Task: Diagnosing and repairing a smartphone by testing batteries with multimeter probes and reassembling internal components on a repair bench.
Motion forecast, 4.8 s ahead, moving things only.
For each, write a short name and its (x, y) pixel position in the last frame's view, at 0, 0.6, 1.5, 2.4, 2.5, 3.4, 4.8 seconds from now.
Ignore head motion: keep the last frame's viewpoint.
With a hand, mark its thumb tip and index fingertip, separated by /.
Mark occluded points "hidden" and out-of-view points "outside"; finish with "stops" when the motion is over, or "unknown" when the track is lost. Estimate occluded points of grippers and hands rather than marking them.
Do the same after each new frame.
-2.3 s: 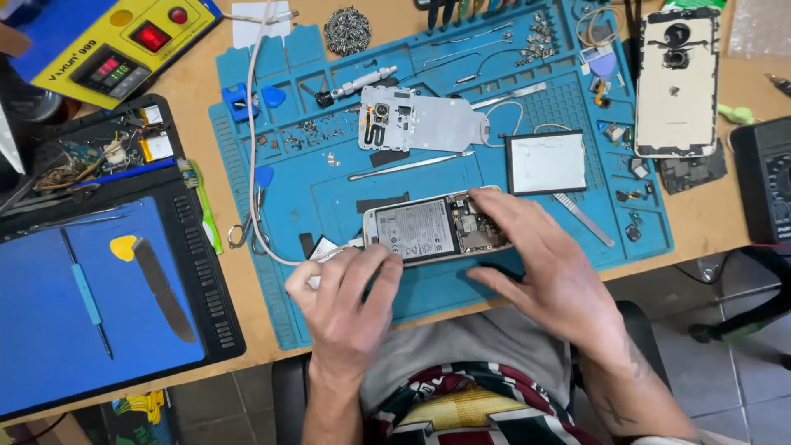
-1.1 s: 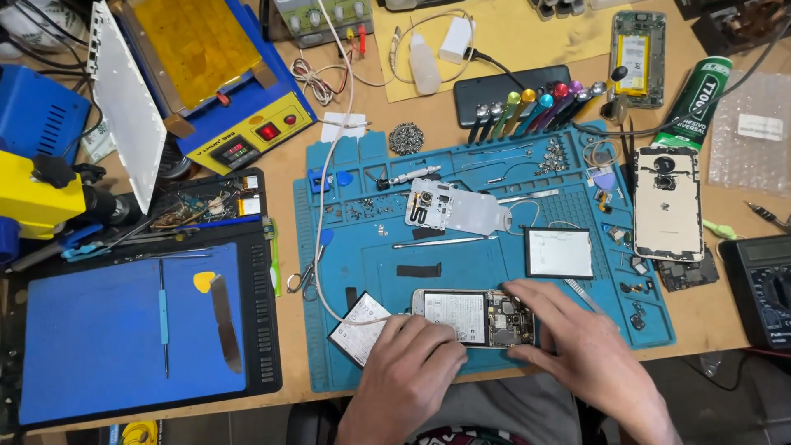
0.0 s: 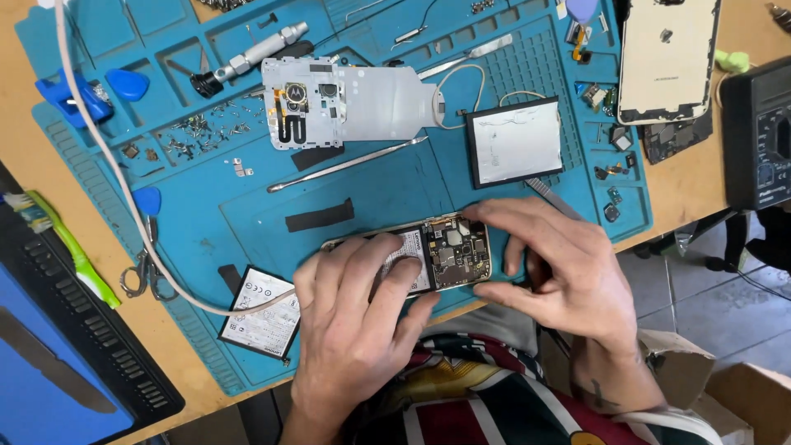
opened smartphone: (408, 260) (411, 265) (401, 274) (403, 270) (403, 271) (399, 265) (377, 204)
white charging cable: (109, 161) (109, 161) (109, 161) (109, 161) (109, 161) (109, 161) (34, 96)
left hand: (435, 287)/(414, 265) (442, 297)/(410, 271) (404, 308)/(381, 288) (415, 320)/(381, 285) (410, 315)/(381, 286) (378, 299)/(369, 274) (372, 280)/(296, 196)
right hand: (474, 289)/(481, 218) (441, 306)/(438, 193) (430, 294)/(431, 206) (434, 300)/(419, 193) (433, 302)/(418, 192) (434, 292)/(406, 180) (433, 228)/(450, 132)

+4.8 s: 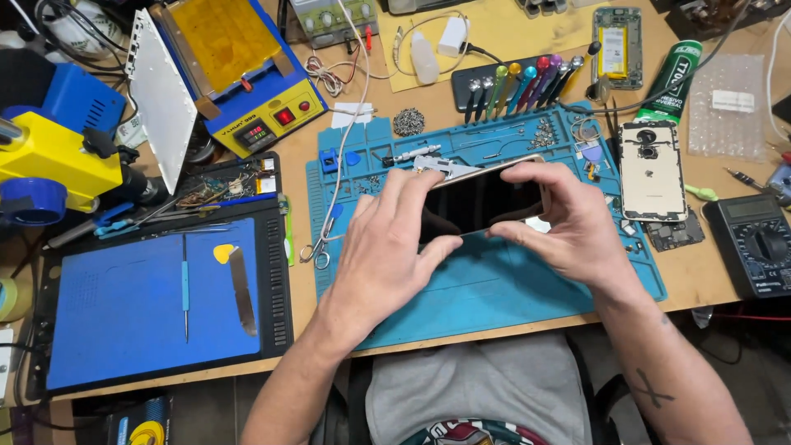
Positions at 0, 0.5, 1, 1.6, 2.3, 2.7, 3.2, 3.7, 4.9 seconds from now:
opened smartphone: (470, 201) (445, 182) (440, 193) (441, 201) (441, 211) stops
white charging cable: (344, 142) (344, 125) stops
left hand: (458, 244)/(439, 179) (425, 185)/(408, 151) (425, 197)/(401, 161) (431, 213)/(412, 167) (433, 211)/(427, 174) stops
right hand: (496, 232)/(511, 175) (461, 200)/(466, 133) (465, 215)/(467, 152) (462, 221)/(462, 164) (459, 226)/(451, 178) stops

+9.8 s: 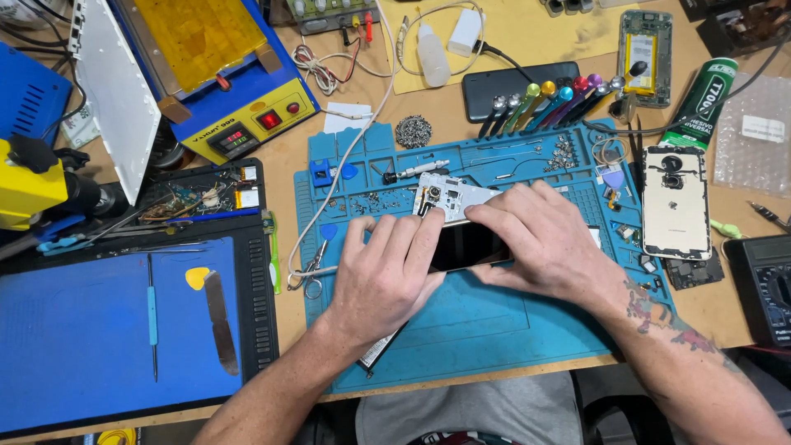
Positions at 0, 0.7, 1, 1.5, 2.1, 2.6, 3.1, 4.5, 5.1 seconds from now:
opened smartphone: (454, 246) (453, 247) (453, 251) (482, 289) (503, 331) (495, 336) (491, 318) (495, 325) (489, 320)
white charging cable: (350, 148) (348, 149) (349, 153) (347, 169) (339, 213) stops
left hand: (439, 247)/(443, 210) (446, 251)/(443, 209) (449, 255)/(445, 211) (483, 303)/(491, 263) (473, 344)/(478, 347) (474, 389)/(467, 372) (373, 361)/(345, 346) (389, 390)/(385, 389) unknown
right hand: (468, 257)/(465, 211) (470, 253)/(464, 210) (466, 268)/(466, 212) (491, 288)/(499, 275) (517, 346)/(524, 338) (494, 349)/(496, 318) (492, 342)/(492, 306) (485, 362)/(488, 303) (481, 359)/(482, 302)

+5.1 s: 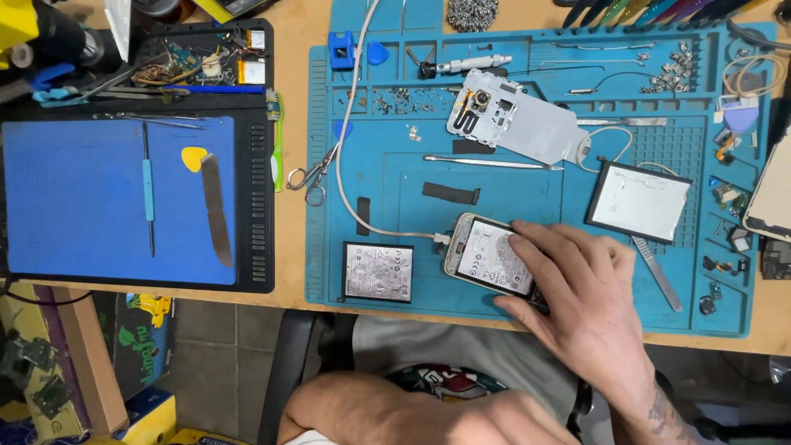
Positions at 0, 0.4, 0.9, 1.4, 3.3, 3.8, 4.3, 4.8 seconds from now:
phone battery with printed label: (378, 272) (378, 272) (378, 272) (378, 272) (378, 272) (378, 272) (378, 272) (359, 273)
right hand: (495, 303)/(514, 241) (502, 302)/(521, 238) (501, 295)/(524, 231) (501, 296)/(524, 232) (499, 293)/(542, 210) (489, 290)/(537, 215) (515, 280)/(551, 210) (618, 216)/(663, 141)

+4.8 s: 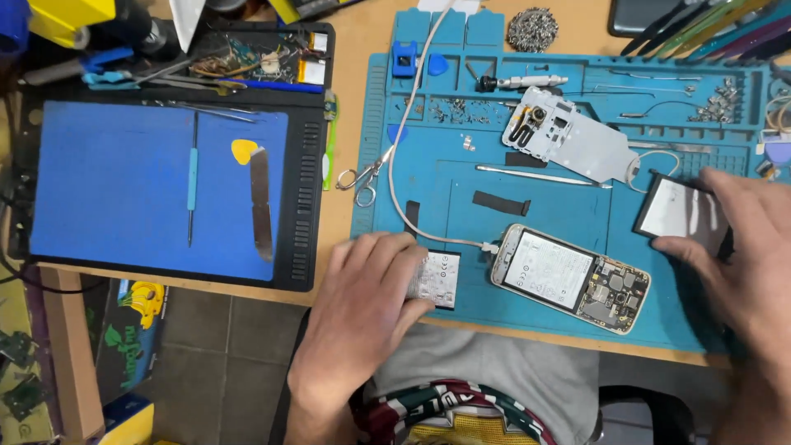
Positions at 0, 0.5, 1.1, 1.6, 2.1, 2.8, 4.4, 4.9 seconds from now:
phone battery with printed label: (426, 278) (420, 287) (422, 265) (441, 262) (430, 271) (406, 286) (403, 276) (403, 276)
silver phone battery with black edges: (682, 214) (728, 233) (688, 239) (682, 237) (680, 234) (678, 243) (698, 239) outside
left hand: (432, 306)/(423, 253) (409, 292)/(422, 261) (436, 266)/(438, 252) (436, 268)/(434, 258) (425, 256)/(420, 252) (401, 262)/(410, 251) unknown
right hand: (662, 240)/(711, 171) (745, 230)/(754, 214) (694, 221)/(719, 243) (677, 225)/(716, 233) (679, 224)/(715, 221) (675, 233)/(714, 250) (690, 235)/(725, 225) (785, 338)/outside

